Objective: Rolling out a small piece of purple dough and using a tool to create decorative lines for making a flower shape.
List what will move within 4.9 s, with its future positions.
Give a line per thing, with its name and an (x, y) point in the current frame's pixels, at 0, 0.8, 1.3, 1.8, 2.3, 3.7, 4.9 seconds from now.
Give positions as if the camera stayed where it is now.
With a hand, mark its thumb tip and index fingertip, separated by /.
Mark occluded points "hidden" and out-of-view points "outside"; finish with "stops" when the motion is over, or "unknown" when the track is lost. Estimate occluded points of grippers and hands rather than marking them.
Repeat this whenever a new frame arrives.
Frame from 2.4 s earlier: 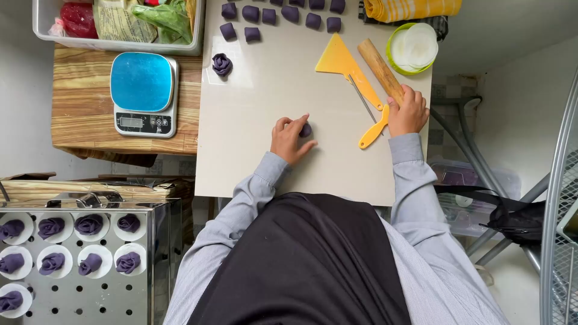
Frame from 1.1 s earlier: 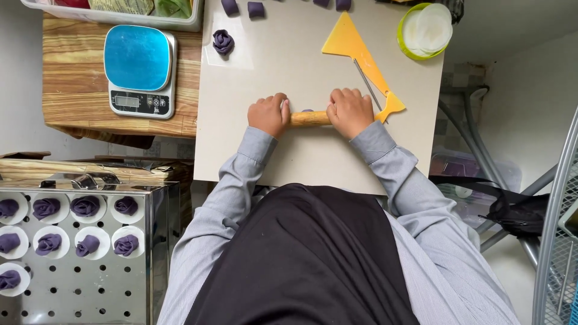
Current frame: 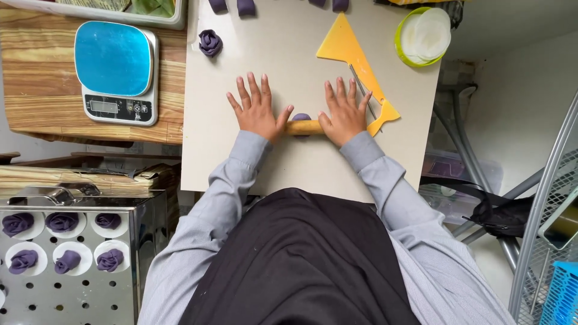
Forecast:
wooden rolling pin: (305, 127) (303, 116) (307, 132) (306, 115) (306, 117) (377, 129) (311, 113)
left hand: (291, 107)/(264, 76) (287, 80)/(254, 52) (289, 123)/(275, 96) (292, 84)/(265, 50) (289, 90)/(268, 56) (303, 124)/(299, 102) (285, 98)/(277, 74)
right hand: (321, 116)/(327, 84) (316, 94)/(335, 57) (319, 125)/(330, 92) (318, 88)/(337, 48) (317, 95)/(332, 61) (370, 153)/(385, 140) (318, 116)/(324, 92)

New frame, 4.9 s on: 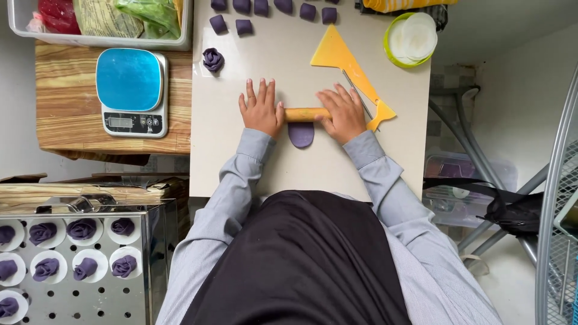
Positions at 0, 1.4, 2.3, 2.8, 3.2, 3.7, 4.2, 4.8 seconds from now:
wooden rolling pin: (307, 115) (306, 137) (305, 126) (310, 139) (312, 138) (317, 149) (348, 166) (340, 163)
piece of purple dough: (301, 129) (298, 134) (300, 134) (302, 142) (307, 139) (307, 144) (302, 130) (311, 136)
left hand: (282, 103)/(273, 81) (290, 147)/(275, 124) (290, 129)/(276, 106) (288, 163)/(281, 137) (308, 149)/(311, 125) (309, 144)/(306, 144) (292, 129)/(291, 118) (301, 136)/(296, 122)
right hand: (313, 116)/(318, 94) (313, 152)/(324, 129) (316, 130)/(321, 106) (324, 147)/(325, 133) (320, 146)/(324, 129) (323, 148)/(325, 142) (352, 149)/(361, 148) (360, 146)/(355, 146)

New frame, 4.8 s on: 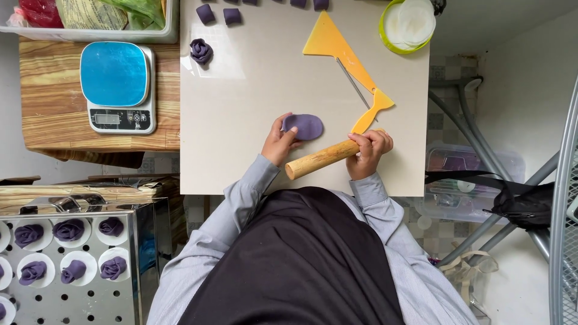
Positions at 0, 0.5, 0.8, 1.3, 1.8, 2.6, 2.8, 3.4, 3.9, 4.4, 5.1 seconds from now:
wooden rolling pin: (334, 154) (329, 146) (327, 147) (326, 147) (318, 125) (303, 131) (302, 128) (300, 115) (299, 112) (302, 128) (304, 130)
left hand: (293, 128)/(288, 114) (277, 128)/(279, 116) (285, 131)/(285, 117) (276, 125)/(275, 108) (234, 114)/(228, 97) (285, 107)/(264, 86) (286, 100)/(263, 80) (276, 77)/(258, 57) (271, 73)/(255, 52) (283, 113)/(266, 91) (287, 122)/(271, 100)
right hand: (354, 137)/(349, 136) (350, 139)/(354, 141) (349, 139)/(351, 139) (349, 141)/(351, 138) (331, 137)/(337, 121) (317, 117)/(321, 97) (318, 112)/(319, 92) (317, 93)/(321, 67) (311, 90)/(326, 60) (312, 124)/(318, 98) (311, 129)/(322, 102)

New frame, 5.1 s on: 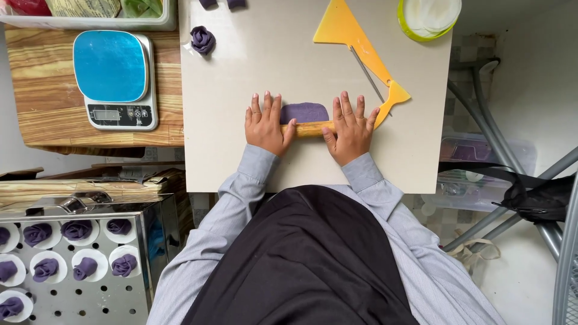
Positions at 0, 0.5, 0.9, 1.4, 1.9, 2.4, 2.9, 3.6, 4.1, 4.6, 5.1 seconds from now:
wooden rolling pin: (314, 129) (310, 115) (307, 107) (312, 128) (311, 128) (310, 114) (307, 108) (311, 123) (312, 130) (309, 110) (308, 109)
left hand: (296, 121)/(279, 97) (290, 93)/(267, 67) (279, 69)/(262, 47) (292, 120)/(276, 97) (294, 117)/(275, 90) (292, 88)/(264, 57) (289, 73)/(261, 43) (293, 114)/(271, 86) (296, 133)/(274, 105) (295, 86)/(263, 52) (292, 84)/(257, 53)
right hand: (322, 128)/(333, 99) (324, 96)/(331, 68) (323, 81)/(335, 47) (323, 127)/(332, 99) (322, 125)/(332, 97) (324, 97)/(334, 65) (323, 85)/(339, 47) (323, 116)/(334, 87) (322, 134)/(336, 102) (321, 89)/(335, 53) (321, 89)/(336, 54)

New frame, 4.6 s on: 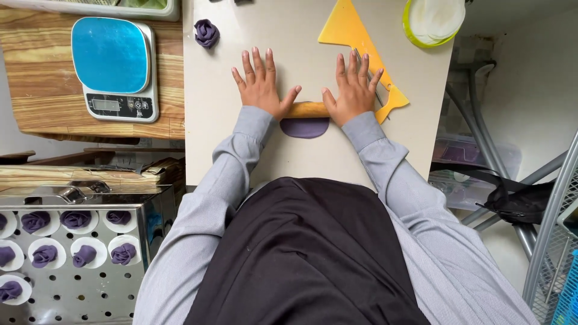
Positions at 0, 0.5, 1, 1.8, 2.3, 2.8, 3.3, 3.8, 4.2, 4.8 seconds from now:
wooden rolling pin: (312, 110) (310, 109) (314, 128) (314, 126) (312, 110) (313, 127) (314, 132) (313, 122) (312, 128) (312, 116)
left hand: (299, 87)/(269, 50) (296, 84)/(263, 51) (300, 130)/(282, 99) (300, 118)/(281, 87) (299, 86)/(271, 49) (300, 125)/(281, 96) (293, 137)/(277, 109) (282, 127)/(275, 105) (282, 142)/(271, 117) (296, 87)/(274, 59)
right hand: (324, 90)/(340, 55) (325, 90)/(341, 56) (325, 128)/(336, 100) (324, 123)/(337, 96) (327, 91)/(342, 60) (324, 128)/(336, 100) (323, 142)/(331, 123) (320, 134)/(328, 113) (325, 137)/(328, 120) (319, 88)/(333, 70)

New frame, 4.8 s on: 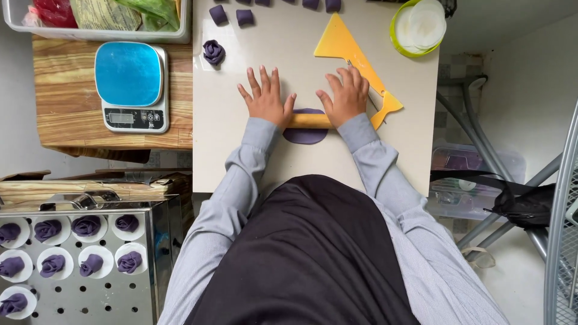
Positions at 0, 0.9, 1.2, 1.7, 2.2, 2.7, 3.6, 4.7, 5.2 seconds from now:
wooden rolling pin: (312, 120) (309, 143) (353, 91) (379, 48) (386, 55) stops
small yellow plastic scraper: (383, 111) (383, 111) (383, 111) (383, 111) (383, 111) (383, 111) (383, 111) (376, 124) (378, 123)
left hand: (295, 94)/(274, 69) (297, 146)/(280, 120) (283, 148)/(261, 125) (291, 151)/(266, 124) (292, 151)/(265, 124) (290, 152)/(263, 124) (291, 154)/(263, 126) (303, 145)/(282, 115) (306, 143)/(287, 112)
right hand: (316, 92)/(328, 77) (315, 155)/(315, 133) (361, 113)/(372, 95) (384, 77)/(392, 50) (466, 222)/(531, 144) outside outside (351, 153)/(360, 135) (365, 144)/(372, 135)

